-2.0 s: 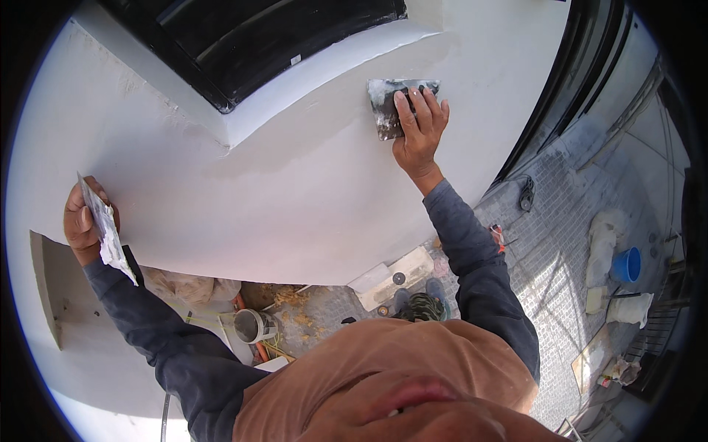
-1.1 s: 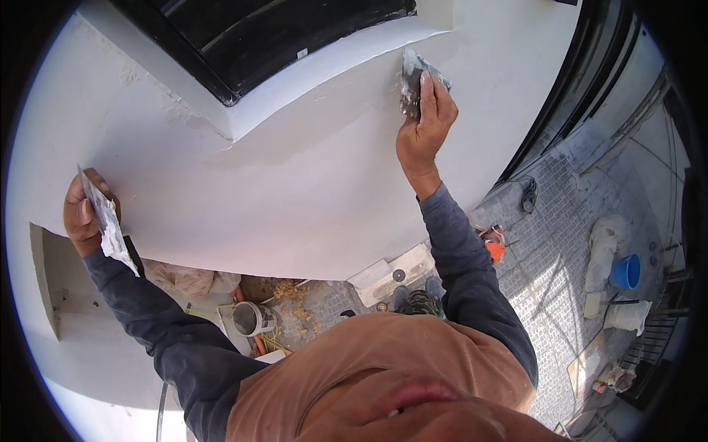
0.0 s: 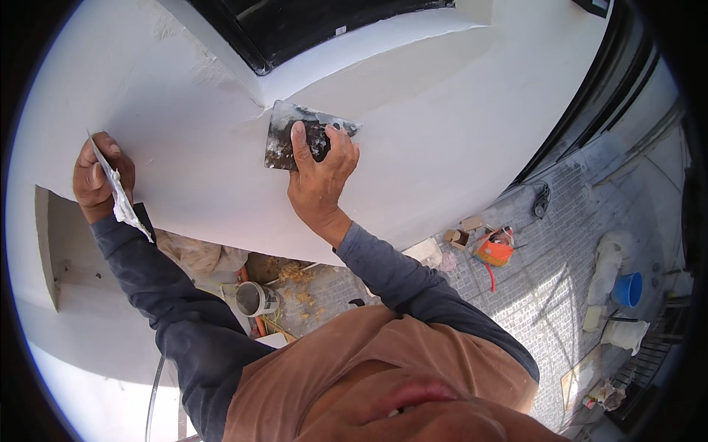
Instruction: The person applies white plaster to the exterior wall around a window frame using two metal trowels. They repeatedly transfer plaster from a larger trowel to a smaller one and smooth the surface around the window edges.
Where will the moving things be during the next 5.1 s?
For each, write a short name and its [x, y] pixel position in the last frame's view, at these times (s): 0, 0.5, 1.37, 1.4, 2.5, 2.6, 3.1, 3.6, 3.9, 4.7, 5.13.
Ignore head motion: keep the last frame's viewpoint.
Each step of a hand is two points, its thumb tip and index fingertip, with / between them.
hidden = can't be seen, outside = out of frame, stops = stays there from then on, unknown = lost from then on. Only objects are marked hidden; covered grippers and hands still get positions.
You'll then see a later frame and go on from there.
larger metal trowel loaded with white plaster: [117, 190] [117, 190] [110, 203] [110, 204] [272, 226] [253, 216] [264, 191] [276, 192] [275, 193] stops
smaller plaster-smeared metal trowel: [304, 135] [447, 93] [281, 156] [274, 166] [414, 224] [439, 196] [553, 101] [506, 103] [489, 92] [450, 70] [423, 63]
left hand: [95, 172]/[111, 146] [94, 177]/[109, 148] [96, 202]/[103, 161] [95, 198]/[102, 156] [244, 225]/[259, 215] [225, 219]/[238, 203] [238, 202]/[240, 179] [250, 200]/[252, 180] [247, 204]/[250, 181] stops
right hand: [305, 160]/[294, 126] [425, 110]/[450, 81] [287, 176]/[261, 150] [283, 182]/[256, 158] [446, 228]/[411, 224] [471, 207]/[440, 202] [571, 123]/[573, 121] [536, 129]/[514, 107] [511, 114]/[497, 93] [502, 92]/[457, 64] [474, 79]/[426, 57]

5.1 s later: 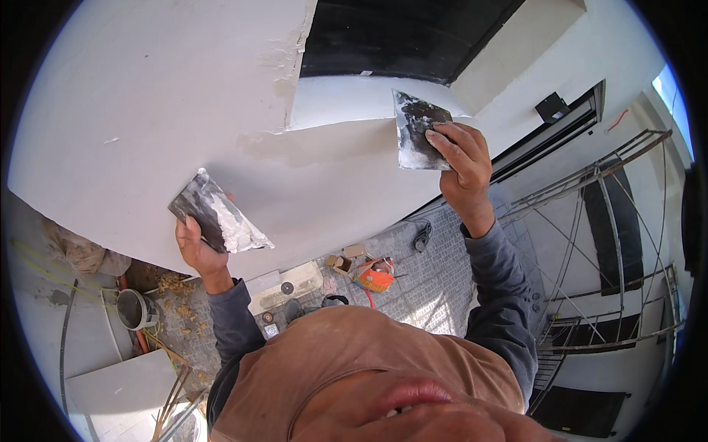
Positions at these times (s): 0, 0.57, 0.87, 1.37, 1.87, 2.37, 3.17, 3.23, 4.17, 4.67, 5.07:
larger metal trowel loaded with white plaster: [216, 214] [217, 211] [294, 226] [296, 255] [281, 285] [283, 286] [308, 249] [314, 240] [296, 275] [299, 268] [331, 240]
smaller plaster-smeared metal trowel: [421, 133] [475, 137] [365, 250] [413, 230] [368, 149] [365, 134] [412, 233] [378, 263] [410, 113] [476, 118] [411, 232]
left hand: [185, 221]/[190, 190] [186, 217]/[193, 190] [258, 236]/[267, 212] [263, 255]/[277, 234] [254, 291]/[261, 275] [257, 292]/[264, 277] [283, 260]/[290, 242] [289, 251]/[296, 232] [275, 280]/[282, 265] [277, 272]/[284, 257] [308, 249]/[316, 230]
right hand: [452, 159]/[432, 133] [477, 163]/[484, 145] [395, 270]/[370, 262] [436, 215]/[432, 201] [403, 162]/[377, 162] [404, 144]/[373, 145] [434, 237]/[415, 228] [422, 274]/[391, 273] [447, 124]/[420, 117] [496, 148]/[482, 129] [442, 247]/[418, 233]

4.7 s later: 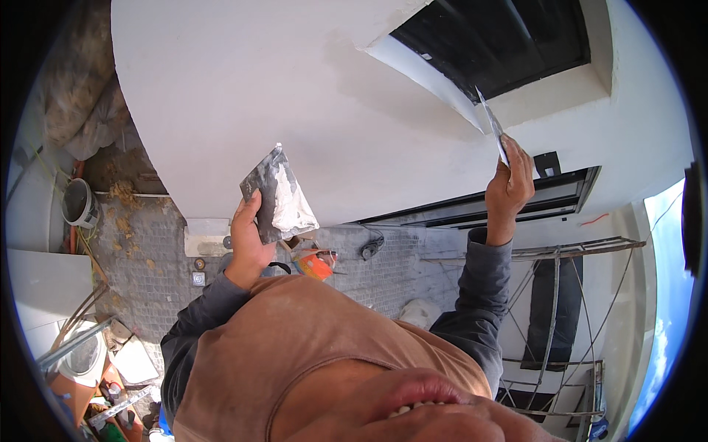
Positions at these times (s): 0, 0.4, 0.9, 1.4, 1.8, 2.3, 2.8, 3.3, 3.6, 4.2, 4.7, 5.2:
larger metal trowel loaded with white plaster: [279, 197] [327, 177] [309, 184] [292, 182] [310, 179] [311, 166] [258, 138] [258, 141] [255, 142] [302, 137] [291, 156] [237, 134]
smaller plaster-smeared metal trowel: [494, 128] [407, 195] [457, 116] [485, 116] [480, 183] [491, 196] [506, 154] [500, 153] [493, 136] [467, 150] [497, 188] [495, 142]
left hand: [256, 191]/[268, 181] [303, 175]/[317, 163] [287, 182]/[296, 172] [274, 182]/[281, 171] [288, 177]/[299, 167] [292, 154]/[308, 140] [252, 122]/[271, 120] [245, 127]/[262, 129] [244, 125]/[261, 130] [289, 122]/[308, 118] [280, 131]/[301, 124] [222, 111]/[250, 106]
right hand: [500, 159]/[497, 137] [428, 221]/[416, 194] [475, 141]/[464, 123] [499, 141]/[490, 123] [463, 191]/[479, 171] [495, 199]/[495, 191] [509, 131]/[508, 125] [498, 132]/[500, 129] [486, 109]/[489, 109] [465, 177]/[478, 135] [504, 191]/[503, 166] [493, 113]/[493, 116]

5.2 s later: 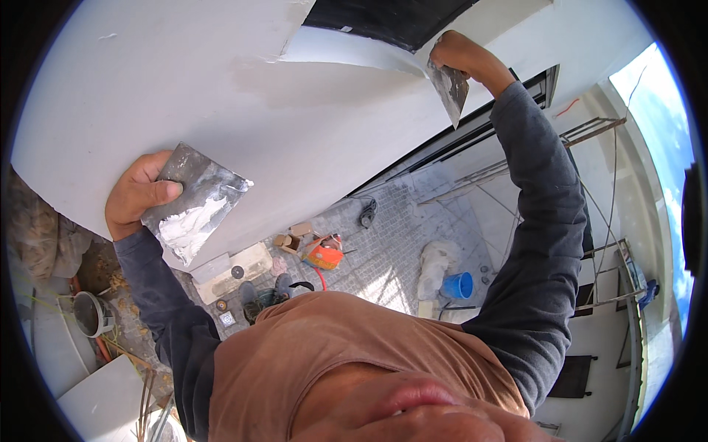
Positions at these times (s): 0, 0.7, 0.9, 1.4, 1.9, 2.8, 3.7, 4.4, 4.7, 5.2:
larger metal trowel loaded with white plaster: [197, 201] [193, 205] [190, 204] [249, 178] [73, 170] [70, 178] stops
smaller plaster-smeared metal trowel: [448, 85] [396, 49] [424, 43] [352, 189] [441, 90] [426, 92] [403, 90] [396, 90] [372, 122] [359, 100]
left hand: [172, 191]/[195, 166] [166, 198]/[192, 178] [166, 193]/[190, 168] [223, 169]/[240, 156] [53, 132]/[82, 94] [55, 135]/[67, 121] [59, 122]/[69, 117] [56, 130]/[70, 116] stops
right hand: [436, 57]/[437, 59] [391, 16]/[393, 22] [441, 38]/[425, 27] [368, 208]/[367, 190] [423, 98]/[440, 87] [411, 104]/[430, 89] [387, 104]/[405, 84] [381, 107]/[400, 85] [369, 130]/[379, 113] [353, 117]/[362, 93]

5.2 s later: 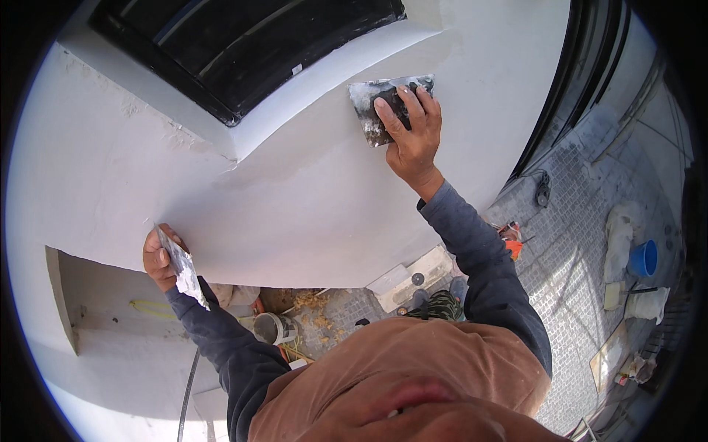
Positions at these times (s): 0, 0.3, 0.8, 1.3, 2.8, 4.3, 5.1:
larger metal trowel loaded with white plaster: [181, 267] [181, 268] [181, 268] [181, 267] [184, 269] [343, 266] [355, 274]
smaller plaster-smeared metal trowel: [387, 107] [444, 88] [332, 146] [424, 106] [312, 159] [482, 198] outside
left hand: [159, 254]/[170, 239] [158, 254]/[169, 240] [158, 251]/[169, 240] [158, 254]/[170, 238] [158, 262]/[171, 239] [326, 263]/[336, 251] [339, 275]/[341, 260]
right hand: [401, 125]/[378, 103] [434, 111]/[435, 80] [338, 167]/[317, 143] [406, 127]/[417, 96] [319, 186]/[302, 153] [479, 205]/[477, 197] [548, 11]/outside

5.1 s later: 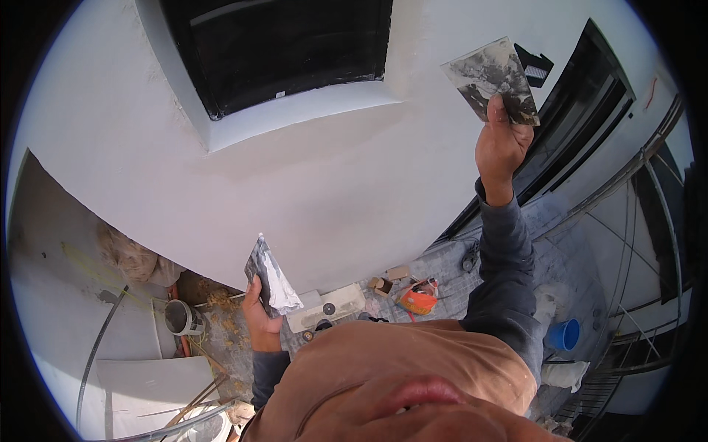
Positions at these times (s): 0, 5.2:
larger metal trowel loaded with white plaster: [271, 278] [100, 124]
smaller plaster-smeared metal trowel: [494, 82] [436, 76]
left hand: [257, 274]/[263, 263] [121, 120]/[81, 160]
right hand: [493, 109]/[491, 89] [432, 95]/[439, 59]

